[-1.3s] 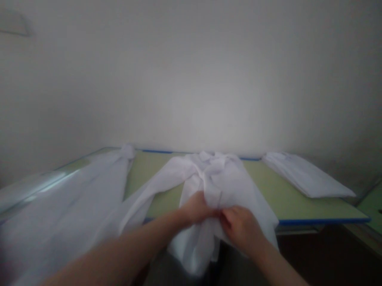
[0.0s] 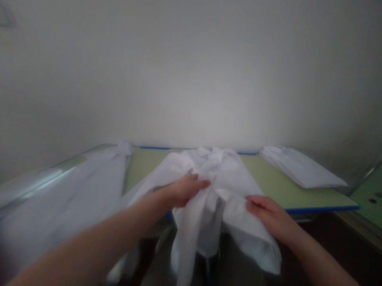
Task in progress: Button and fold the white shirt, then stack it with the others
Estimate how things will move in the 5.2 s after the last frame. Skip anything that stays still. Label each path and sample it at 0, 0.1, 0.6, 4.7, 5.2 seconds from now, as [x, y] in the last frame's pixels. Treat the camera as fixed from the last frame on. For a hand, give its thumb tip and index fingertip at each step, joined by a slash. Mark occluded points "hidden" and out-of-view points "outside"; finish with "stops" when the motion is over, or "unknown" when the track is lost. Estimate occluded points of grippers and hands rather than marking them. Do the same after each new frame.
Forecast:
white long-sleeved shirt: [215, 193] [214, 195] [215, 193] [284, 247] [229, 218]
left hand: [213, 185]/[215, 184] [213, 185]/[217, 185] [199, 222]/[194, 218] unknown
right hand: [245, 205]/[244, 215] [247, 213]/[244, 222] [247, 221]/[245, 218] unknown

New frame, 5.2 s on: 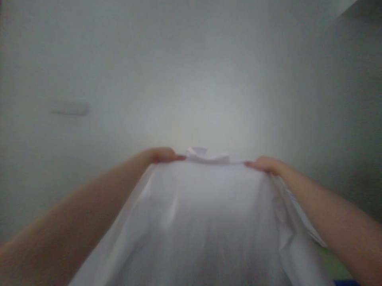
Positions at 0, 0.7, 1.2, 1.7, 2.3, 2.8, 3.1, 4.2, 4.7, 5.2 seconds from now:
white long-sleeved shirt: [209, 234] [201, 215] [196, 214] [198, 210] [201, 218] [209, 223] [213, 223] [208, 219] [199, 227] [198, 225]
left hand: [185, 159]/[176, 162] [184, 189]/[183, 190] [191, 190]/[196, 186] [191, 183]/[191, 185] [188, 189]/[189, 183] [220, 199]/[218, 193] [219, 199]/[217, 191] [191, 190]/[188, 188] [143, 231]/[135, 225] [140, 187]/[141, 187]
right hand: [244, 164]/[253, 169] [223, 189]/[225, 191] [204, 186]/[201, 185] [207, 183]/[208, 183] [220, 194]/[219, 194] [239, 198]/[236, 200] [256, 198]/[254, 201] [290, 194]/[294, 195] unknown

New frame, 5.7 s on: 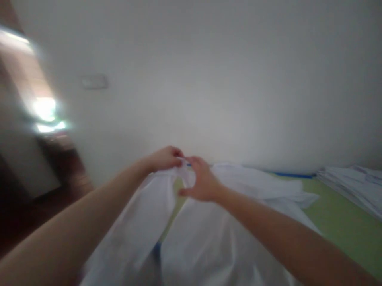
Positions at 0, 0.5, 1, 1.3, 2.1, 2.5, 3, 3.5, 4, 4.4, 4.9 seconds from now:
white long-sleeved shirt: [230, 222] [217, 224] [229, 220] [225, 219] [234, 212] [235, 212] [235, 213] [235, 214] stops
left hand: [180, 165]/[183, 162] [162, 209]/[177, 192] [121, 137]/[120, 135] [197, 132]/[197, 125] [231, 176]/[229, 168] [243, 181]/[245, 174] [238, 181]/[236, 176] [238, 177]/[236, 175] [237, 180]/[234, 181] [237, 177]/[232, 182] [233, 178]/[233, 181]
right hand: [184, 191]/[186, 159] [191, 150]/[185, 145] [173, 183]/[169, 177] [217, 150]/[209, 153] [241, 175]/[237, 173] [242, 175]/[242, 175] [239, 182]/[239, 177] [240, 179]/[243, 177] [245, 175]/[244, 171] [243, 173]/[245, 171] [239, 181]/[238, 178]

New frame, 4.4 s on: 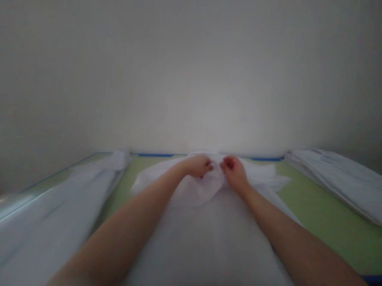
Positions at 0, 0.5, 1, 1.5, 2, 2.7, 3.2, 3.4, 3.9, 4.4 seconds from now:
left hand: [214, 169]/[208, 175] [210, 170]/[210, 174] [215, 169]/[212, 172] [216, 170]/[213, 171] [216, 172]/[213, 172] [216, 169]/[217, 172] [219, 167]/[217, 170] [218, 167]/[217, 171] [218, 168]/[221, 165] [212, 166]/[217, 164]
right hand: [221, 164]/[223, 161] [216, 173]/[215, 170] [221, 168]/[222, 169] [221, 168]/[223, 168] [219, 170]/[221, 166] [220, 170]/[221, 169] [222, 169]/[223, 168] [223, 170]/[222, 167] [222, 168]/[225, 165] [223, 174]/[222, 164]

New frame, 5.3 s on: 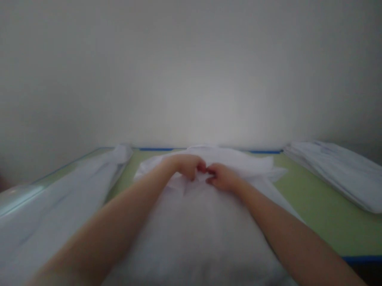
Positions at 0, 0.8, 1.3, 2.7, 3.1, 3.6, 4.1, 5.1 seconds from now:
left hand: [191, 180]/[204, 174] [211, 164]/[209, 165] [210, 164]/[211, 162] [211, 161]/[211, 161] [212, 162]/[215, 161] [212, 163]/[213, 163] [211, 165]/[211, 166] [210, 167]/[211, 168]
right hand: [209, 182]/[204, 175] [215, 161]/[216, 166] [215, 165]/[212, 164] [218, 164]/[212, 161] [218, 163]/[212, 161] [217, 163]/[214, 162] [215, 165]/[212, 162] [214, 166]/[211, 165]

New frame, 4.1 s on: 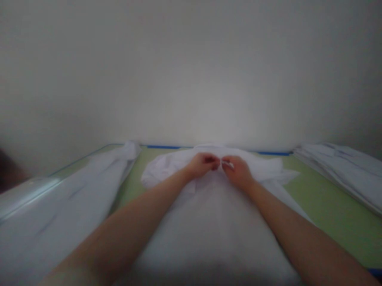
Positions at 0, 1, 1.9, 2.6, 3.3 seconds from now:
right hand: [224, 164]/[221, 162] [222, 165]/[219, 164] [220, 168]/[219, 168] [220, 169]/[218, 169] [226, 164]/[222, 162]

